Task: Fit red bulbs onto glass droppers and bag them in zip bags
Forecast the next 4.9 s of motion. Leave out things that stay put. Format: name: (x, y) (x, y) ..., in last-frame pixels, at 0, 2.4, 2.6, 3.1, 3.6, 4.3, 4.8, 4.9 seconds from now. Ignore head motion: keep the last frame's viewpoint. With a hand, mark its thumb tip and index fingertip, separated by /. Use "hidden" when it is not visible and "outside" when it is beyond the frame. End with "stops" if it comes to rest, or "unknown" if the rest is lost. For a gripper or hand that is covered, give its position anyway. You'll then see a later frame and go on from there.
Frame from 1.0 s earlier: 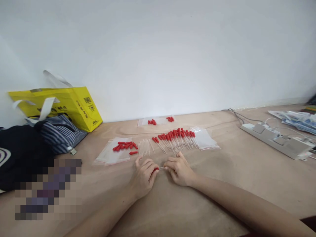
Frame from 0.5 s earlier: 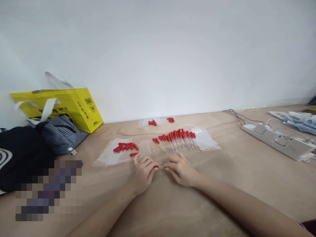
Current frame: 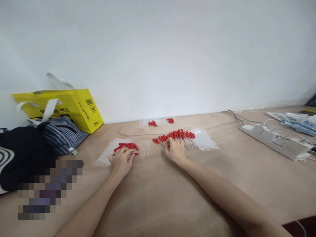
red rubber bulb: (136, 154) (169, 153) (171, 151) (166, 160) (166, 163) stops
glass dropper tube: hidden hidden (154, 145) (159, 163) stops
right hand: (168, 146)/(167, 145) (169, 155)/(169, 156) (170, 153)/(169, 154) (164, 163)/(163, 162) (164, 164)/(163, 165) (161, 167)/(161, 167) (164, 165)/(164, 165) (164, 165)/(164, 166)

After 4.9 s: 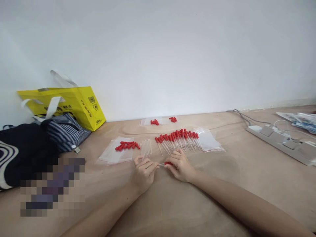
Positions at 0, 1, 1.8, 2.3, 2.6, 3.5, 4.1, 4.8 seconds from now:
red rubber bulb: (168, 164) (153, 141) (155, 139) stops
glass dropper tube: (160, 165) (151, 149) (156, 149) (156, 149) (156, 149) hidden hidden hidden
clear zip bag with loose red bulbs on it: (126, 150) (126, 150) (125, 150) (133, 155) (141, 161) (133, 159) stops
red rubber bulb: hidden hidden hidden hidden hidden (160, 156) (159, 156) (174, 156)
left hand: (157, 165)/(159, 169) (151, 152)/(152, 154) (140, 139)/(139, 139) (141, 145)/(142, 143) (144, 146)/(145, 147) (157, 158)/(155, 158) (156, 167)/(155, 166) (153, 158)/(151, 158)
right hand: (165, 165)/(165, 166) (174, 152)/(171, 147) (173, 155)/(169, 151) (173, 156)/(169, 153) (171, 158)/(168, 156) (158, 162)/(161, 165) (161, 157)/(160, 154) (175, 158)/(172, 157)

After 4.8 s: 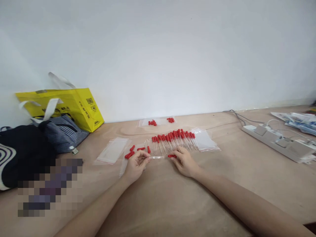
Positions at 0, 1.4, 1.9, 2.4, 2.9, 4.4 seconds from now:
red rubber bulb: (171, 156) (169, 161) (168, 165) (165, 163) (166, 164) hidden
glass dropper tube: (156, 157) (160, 162) (160, 165) (158, 164) (158, 166) hidden
left hand: (150, 158)/(148, 158) (154, 164)/(160, 163) (154, 166)/(159, 167) (152, 166)/(160, 166) (154, 166)/(160, 168) (138, 155)/(135, 158)
right hand: (173, 158)/(169, 157) (165, 163)/(165, 164) (165, 167)/(164, 167) (162, 166)/(161, 166) (162, 166)/(161, 167) (159, 145)/(158, 144)

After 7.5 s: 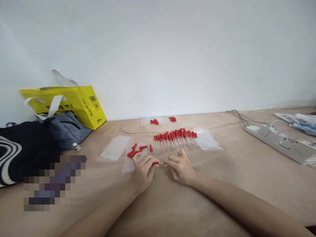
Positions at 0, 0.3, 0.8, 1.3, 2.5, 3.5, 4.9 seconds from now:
red rubber bulb: (156, 164) (156, 165) (153, 165) (166, 135) hidden hidden hidden
red rubber bulb: (151, 148) (151, 148) (151, 148) (151, 148) (146, 157) (150, 160) (151, 159)
glass dropper tube: hidden hidden hidden hidden hidden (168, 159) (161, 160)
left hand: (157, 164)/(159, 165) (157, 165)/(159, 167) (157, 166)/(157, 169) (142, 156)/(140, 148) (142, 156)/(145, 153) (147, 161)/(151, 158) (154, 158)/(156, 158)
right hand: (168, 164)/(164, 166) (166, 165)/(163, 167) (165, 167)/(162, 166) (166, 143)/(165, 141) (153, 152)/(155, 154) (179, 159)/(180, 162) (165, 163)/(161, 163)

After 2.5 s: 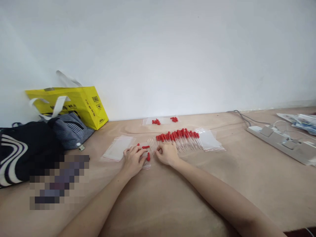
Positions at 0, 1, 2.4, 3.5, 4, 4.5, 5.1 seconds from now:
red rubber bulb: (149, 157) (153, 160) (155, 159) (158, 162) (160, 166) (157, 163) (169, 135)
glass dropper tube: hidden (170, 159) (164, 160) (165, 162) (166, 165) (164, 162) hidden
left hand: (144, 156)/(148, 153) (150, 160)/(154, 158) (157, 158)/(159, 158) (161, 163)/(161, 163) (162, 166)/(163, 169) (160, 162)/(159, 164) (143, 156)/(141, 152)
right hand: (155, 152)/(157, 154) (181, 159)/(182, 162) (167, 163)/(164, 162) (168, 163)/(165, 163) (169, 164)/(169, 167) (167, 163)/(166, 164) (170, 140)/(170, 140)

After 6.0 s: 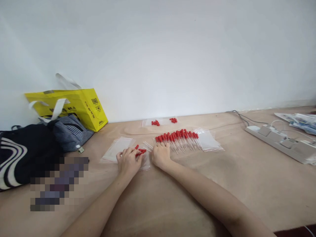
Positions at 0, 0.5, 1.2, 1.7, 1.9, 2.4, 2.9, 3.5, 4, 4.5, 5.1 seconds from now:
red rubber bulb: (140, 153) (152, 160) (153, 158) (157, 163) (157, 165) (159, 167) (156, 165) (173, 135) hidden hidden hidden
glass dropper tube: hidden (164, 160) (163, 158) (163, 162) (164, 164) (164, 166) (164, 165) hidden hidden hidden hidden
red rubber bulb: hidden hidden hidden hidden hidden hidden hidden hidden (135, 155) (140, 155) (150, 158)
left hand: (142, 154)/(141, 154) (152, 161)/(155, 160) (155, 158)/(157, 158) (158, 163)/(159, 165) (159, 164)/(161, 166) (161, 165)/(162, 169) (159, 164)/(159, 168) (141, 155)/(140, 151) (138, 154)/(138, 154) (140, 155)/(142, 155) (151, 159)/(152, 159)
right hand: (153, 152)/(155, 152) (167, 163)/(170, 160) (165, 159)/(167, 162) (167, 162)/(167, 165) (167, 163)/(167, 166) (166, 165)/(166, 167) (167, 163)/(166, 166) (173, 140)/(172, 140) (164, 142)/(164, 143) (150, 148)/(153, 147) (172, 163)/(174, 160)

